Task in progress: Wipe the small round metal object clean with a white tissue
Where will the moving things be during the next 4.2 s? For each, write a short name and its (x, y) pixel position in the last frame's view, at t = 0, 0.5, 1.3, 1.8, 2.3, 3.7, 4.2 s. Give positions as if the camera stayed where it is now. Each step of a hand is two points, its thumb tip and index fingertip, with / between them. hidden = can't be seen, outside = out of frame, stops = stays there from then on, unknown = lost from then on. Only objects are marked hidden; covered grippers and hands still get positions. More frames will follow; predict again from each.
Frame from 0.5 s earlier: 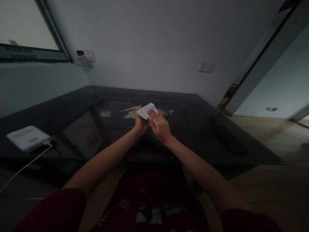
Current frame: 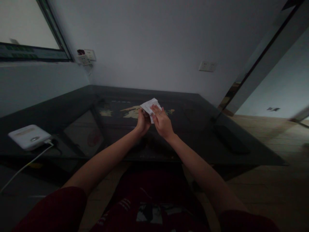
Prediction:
right hand: (153, 115)/(148, 106) (152, 116)/(146, 106) (155, 115)/(150, 105) (148, 125)/(145, 110) (154, 117)/(149, 104) (153, 117)/(149, 105) (150, 120)/(144, 111)

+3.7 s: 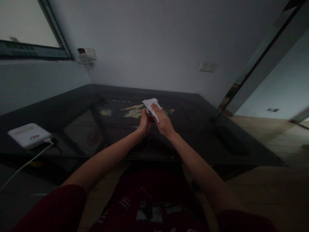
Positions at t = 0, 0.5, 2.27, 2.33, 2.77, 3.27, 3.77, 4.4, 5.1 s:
white tissue: (152, 108) (147, 111) (152, 109) (155, 107) (153, 109) (151, 109) (155, 108) (151, 109) (160, 106)
right hand: (153, 116)/(149, 105) (151, 119)/(144, 111) (154, 115)/(150, 106) (155, 113)/(152, 106) (153, 117)/(150, 106) (152, 115)/(148, 108) (156, 115)/(153, 106) (153, 115)/(147, 108) (161, 112)/(155, 110)

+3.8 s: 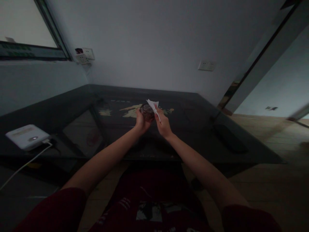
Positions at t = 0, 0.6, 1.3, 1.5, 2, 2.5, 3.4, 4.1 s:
white tissue: (154, 108) (150, 109) (159, 105) (154, 109) (144, 111) (151, 108) (166, 107) (190, 117)
small round metal object: (147, 112) (148, 111) (148, 111) (144, 110) (148, 113) (151, 115) (151, 113) (164, 114)
left hand: (140, 107)/(151, 106) (149, 110)/(155, 109) (141, 108)/(150, 105) (138, 108)/(147, 104) (141, 111)/(146, 106) (149, 110)/(154, 109) (143, 108)/(154, 110) (169, 116)/(165, 105)
right hand: (155, 114)/(152, 106) (152, 114)/(146, 108) (160, 112)/(154, 110) (155, 117)/(150, 108) (149, 121)/(142, 110) (153, 113)/(149, 106) (173, 104)/(167, 108) (195, 113)/(195, 112)

